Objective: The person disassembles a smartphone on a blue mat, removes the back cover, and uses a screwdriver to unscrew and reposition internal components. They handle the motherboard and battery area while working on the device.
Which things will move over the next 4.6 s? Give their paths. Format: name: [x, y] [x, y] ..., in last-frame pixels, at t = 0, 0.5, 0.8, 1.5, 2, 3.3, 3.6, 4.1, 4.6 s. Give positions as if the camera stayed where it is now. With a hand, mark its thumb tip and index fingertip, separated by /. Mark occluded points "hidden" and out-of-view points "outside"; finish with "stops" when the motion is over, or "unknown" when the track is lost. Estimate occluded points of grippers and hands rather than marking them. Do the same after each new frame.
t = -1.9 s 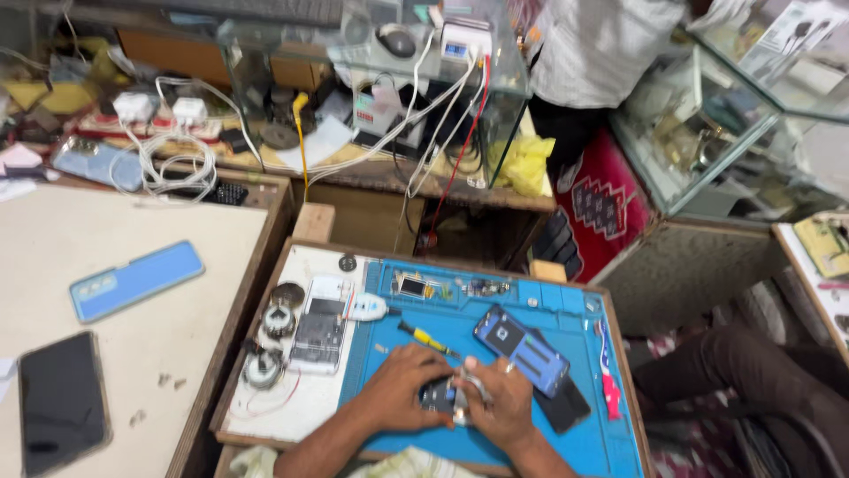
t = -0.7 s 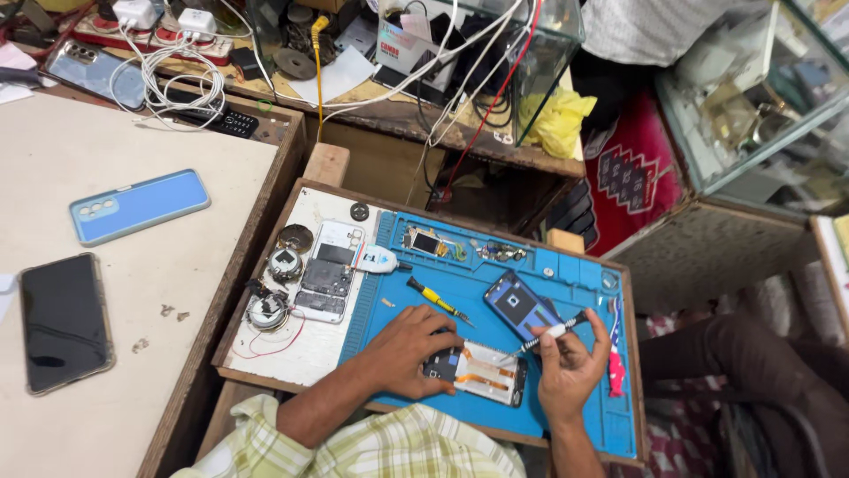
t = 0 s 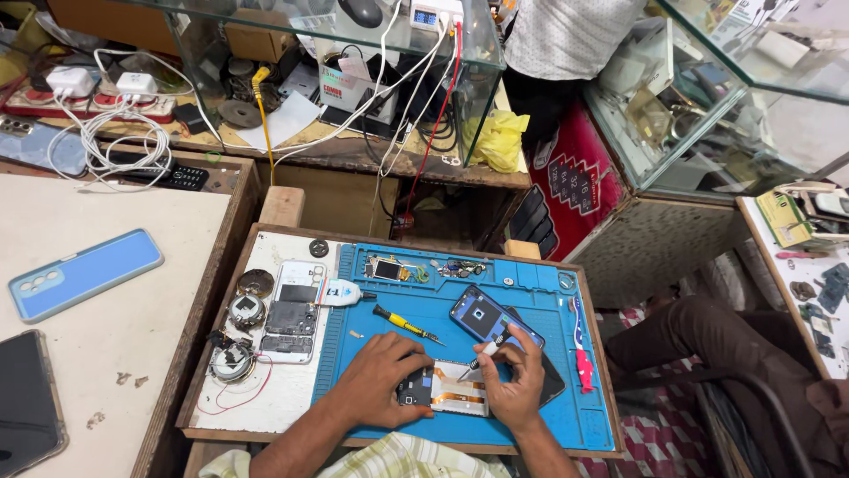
black and white precision screwdriver: [488, 351] [487, 352] [487, 351] [484, 352] [482, 352] [580, 338] [571, 343] [522, 355] [465, 369]
left hand: [426, 419]/[428, 365] [428, 422]/[431, 358] [429, 420]/[429, 361] [430, 418]/[428, 357] [430, 417]/[430, 357] [432, 419]/[433, 356] [431, 429]/[435, 346] [420, 405]/[427, 359] [423, 403]/[428, 367]
right hand: [481, 351]/[511, 319] [478, 354]/[508, 322] [477, 354]/[508, 323] [475, 354]/[506, 321] [474, 355]/[500, 322] [572, 336]/[624, 336] [564, 342]/[611, 342] [515, 358]/[554, 347] [460, 379]/[491, 362]

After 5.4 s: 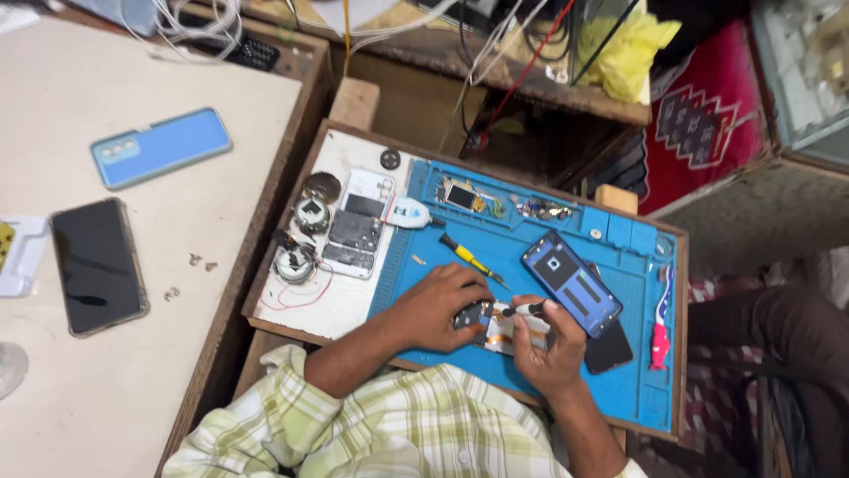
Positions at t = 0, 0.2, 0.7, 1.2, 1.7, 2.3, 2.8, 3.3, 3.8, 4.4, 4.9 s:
opened smartphone with orange flex cables: [499, 327] [500, 329] [502, 328] [501, 331] [500, 329] [501, 330] [501, 330] [487, 335] [479, 329] [498, 324] [499, 328]
left hand: [479, 334]/[490, 301] [479, 325]/[488, 303] [478, 314]/[491, 302] [479, 319]/[491, 303] [479, 320]/[492, 301] [482, 362]/[493, 298] [481, 360]/[494, 297] [476, 360]/[487, 299] [475, 354]/[492, 295] [483, 351]/[495, 295] [484, 357]/[494, 296]
right hand: [516, 318]/[550, 306] [506, 312]/[543, 289] [488, 312]/[534, 286] [496, 316]/[537, 296] [498, 316]/[539, 293] [501, 314]/[545, 290] [498, 313]/[540, 296] [484, 318]/[526, 298] [490, 316]/[528, 290] [494, 309]/[537, 284] [498, 315]/[543, 290]

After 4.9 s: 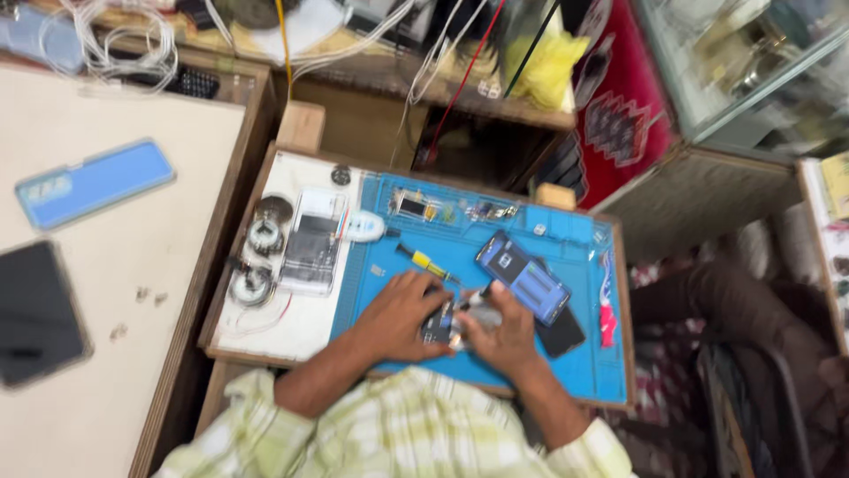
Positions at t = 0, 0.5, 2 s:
black and white precision screwdriver: [475, 299] [497, 294] [474, 308]
right hand: [457, 314]/[493, 283] [478, 309]/[527, 274] [462, 322]/[494, 296]

